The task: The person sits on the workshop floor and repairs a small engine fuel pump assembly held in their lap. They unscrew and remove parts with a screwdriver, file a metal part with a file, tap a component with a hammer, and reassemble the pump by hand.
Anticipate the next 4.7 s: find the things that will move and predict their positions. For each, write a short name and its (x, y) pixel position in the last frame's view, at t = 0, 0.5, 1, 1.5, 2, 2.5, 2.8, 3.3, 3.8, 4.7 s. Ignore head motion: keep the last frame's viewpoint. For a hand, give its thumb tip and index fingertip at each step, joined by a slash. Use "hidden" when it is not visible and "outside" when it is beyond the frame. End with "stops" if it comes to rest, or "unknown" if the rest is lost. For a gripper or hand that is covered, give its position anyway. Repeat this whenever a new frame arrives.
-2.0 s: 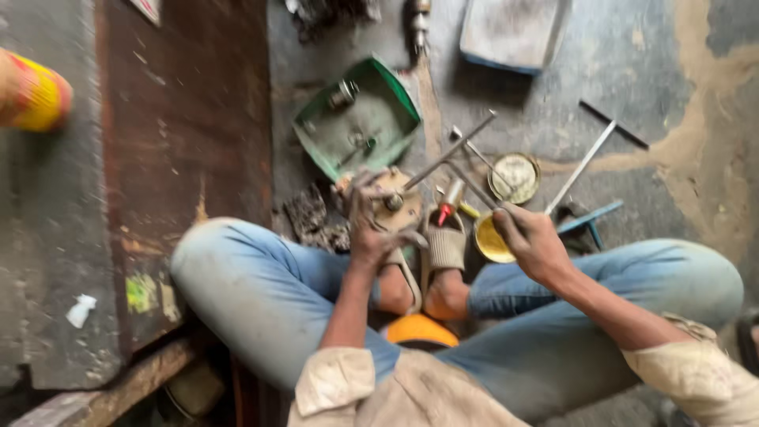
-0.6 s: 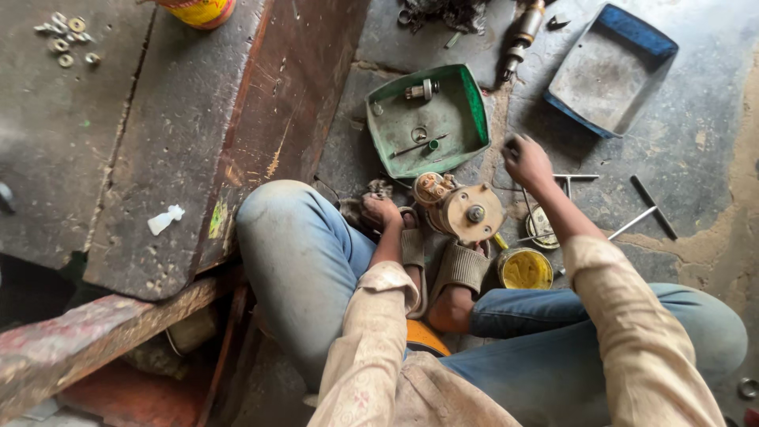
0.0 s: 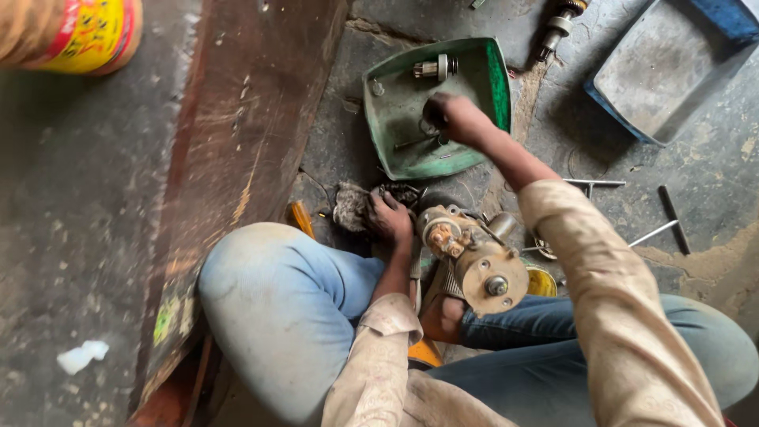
small silver pinion gear: (435, 68) (435, 68) (435, 74) (415, 139) (397, 148) stops
small dark metal part: hidden hidden hidden hidden hidden (470, 71) (540, 146) (535, 357) (442, 293) hidden
left hand: (385, 179)/(371, 177) (396, 174)/(379, 179) (400, 174)/(380, 181) (389, 175)/(378, 180) (386, 173)/(372, 174) (378, 172)/(370, 174) (375, 169)/(371, 180) (346, 230)/(347, 223) (427, 291)/(424, 289) (399, 162)/(378, 140)
right hand: (425, 117)/(419, 105) (429, 147)/(428, 119) (424, 76)/(445, 47) (405, 146)/(423, 131) (436, 52)/(443, 36) (441, 54)/(452, 51) (523, 165)/(522, 155) (524, 377)/(529, 361) (435, 308)/(425, 296) (483, 227)/(498, 212)

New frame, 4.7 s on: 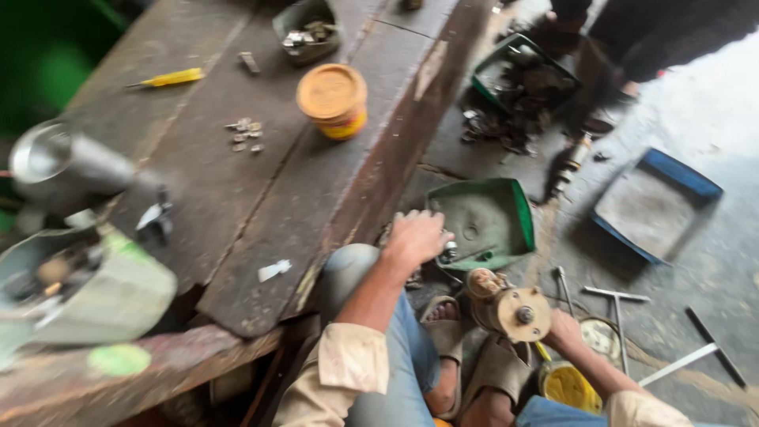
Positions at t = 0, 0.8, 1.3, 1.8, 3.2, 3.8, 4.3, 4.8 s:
yellow-handled screwdriver: (542, 350) (536, 346) (544, 321) (600, 350) (600, 385) (585, 355) (548, 335) (531, 355)
left hand: (451, 238)/(437, 224) (449, 239)/(439, 229) (505, 355)/(516, 278) (506, 361)/(512, 287) (546, 378)/(532, 366) (529, 361)/(519, 281) (527, 359)/(522, 283) (514, 350)/(519, 282)
right hand: (519, 325)/(532, 314) (530, 333)/(548, 329) (539, 314)/(539, 325) (608, 349)/(606, 348) (602, 374)/(580, 371) (566, 342)/(576, 352) (538, 324)/(554, 329) (527, 348)/(533, 333)

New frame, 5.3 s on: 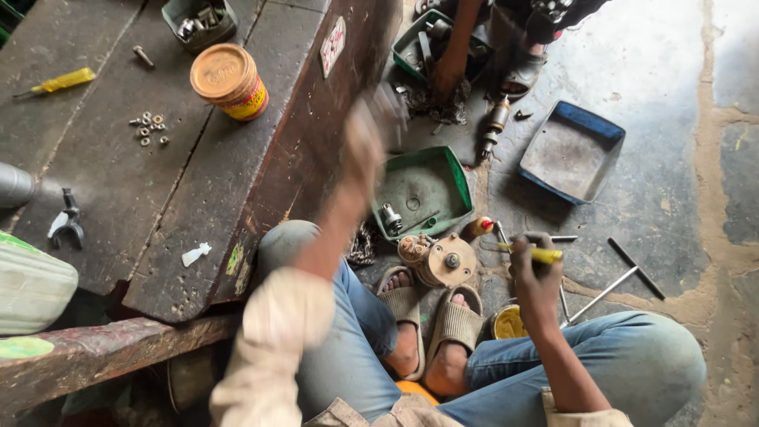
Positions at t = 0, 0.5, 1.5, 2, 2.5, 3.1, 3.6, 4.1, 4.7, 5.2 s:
yellow-handled screwdriver: (534, 253) (506, 252) (486, 290) stops
long thin metal rod: hidden hidden hidden (549, 284) (585, 265) (562, 240) (532, 245) (505, 291) (600, 281) (546, 281)
left hand: (385, 104)/(397, 90) outside/(422, 2) (446, 270)/(475, 276) (434, 273)/(422, 267) (463, 305)/(438, 235) stops
right hand: (517, 243)/(514, 247) (500, 244)/(495, 257) (526, 284)/(504, 284) (517, 272)/(505, 264) (522, 271)/(513, 267) (497, 266)/(496, 259) (488, 264)/(480, 256) (473, 288)/(470, 276) (517, 268)/(514, 259) (524, 281)/(523, 269)

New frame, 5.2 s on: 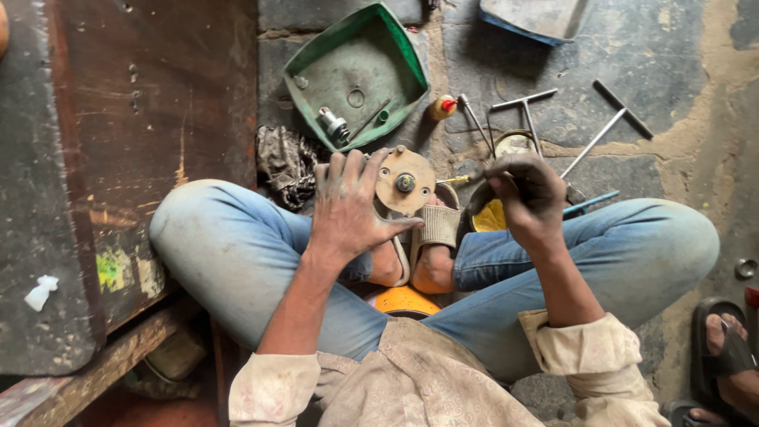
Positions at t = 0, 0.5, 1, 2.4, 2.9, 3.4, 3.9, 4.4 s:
long thin metal rod: (522, 176) (536, 156) (528, 163) (518, 150) (492, 154) (494, 159) (492, 168) (504, 164)
left hand: (424, 229)/(386, 149) (425, 229)/(381, 160) (427, 227)/(381, 159) (426, 217)/(381, 150) (425, 217)/(381, 142) (423, 214)/(380, 147) stops
right hand: (495, 181)/(492, 168) (487, 170)/(481, 164) (471, 178)/(473, 174) (455, 171)/(446, 165) (453, 166)/(449, 160) (452, 161)/(449, 155) (450, 162)/(445, 155) (450, 169)/(451, 159)

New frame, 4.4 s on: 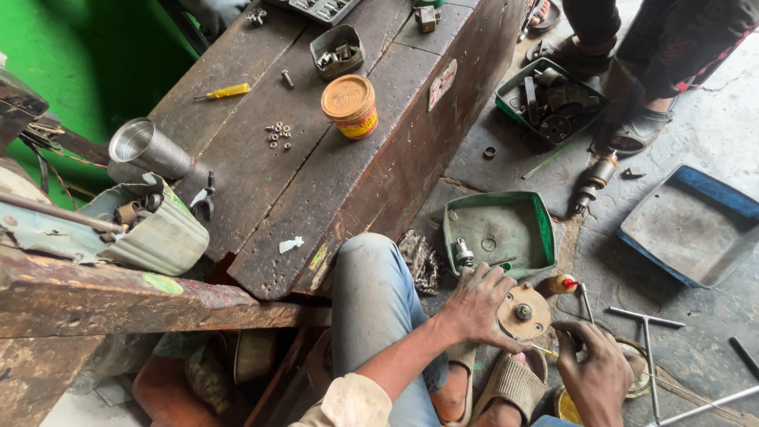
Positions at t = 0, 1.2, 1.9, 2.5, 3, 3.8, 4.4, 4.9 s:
long thin metal rod: (617, 362) (617, 367) (608, 338) (602, 362) (604, 347) (613, 360) (607, 293) (607, 293)
left hand: (522, 357)/(505, 285) (527, 364)/(507, 296) (526, 368)/(509, 292) (528, 368)/(511, 293) (526, 370)/(508, 293) (467, 272)/(486, 260) (465, 276)/(484, 269) (506, 312)/(510, 298)
right hand: (560, 340)/(563, 332) (559, 350)/(557, 343) (551, 345)/(552, 339) (548, 348)/(548, 341) (552, 345)/(552, 341) (586, 356)/(588, 337) (551, 362)/(551, 350) (549, 356)/(548, 352)

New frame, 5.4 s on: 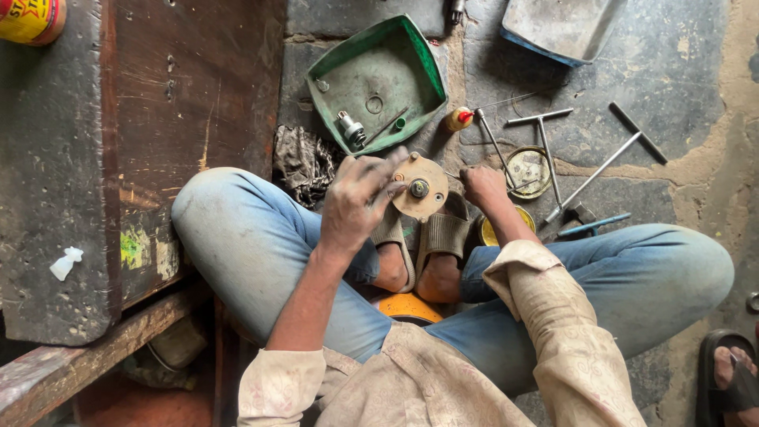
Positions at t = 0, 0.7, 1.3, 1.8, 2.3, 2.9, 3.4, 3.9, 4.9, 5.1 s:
metal pump assembly with round tan end plate: (414, 187) (414, 187) (414, 184) (416, 185) (399, 195) (407, 193) (405, 187) (405, 187) (410, 186) (404, 184)
yellow-handled screwdriver: (460, 179) (460, 177) (456, 178) (462, 197) stops
blue T-handle tool: (593, 225) (593, 225) (593, 225) (593, 225) (607, 226) (624, 228) (665, 205) (662, 195) (645, 143) (721, 166)
left hand: (405, 187)/(402, 160) (402, 188)/(401, 169) (402, 183)/(397, 169) (395, 189)/(398, 174) (384, 192)/(381, 179) (392, 188)/(390, 176) (356, 163)/(352, 137) (354, 168)/(374, 158) (442, 207)/(434, 193) (439, 208)/(430, 197)
right hand: (468, 182)/(462, 180) (469, 180)/(466, 180) (457, 185)/(464, 183) (469, 168)/(470, 161) outside (597, 243)/(601, 240) (658, 230)/(647, 229) (659, 174)/(664, 167) (580, 154)/(593, 143) (613, 178)/(629, 164)

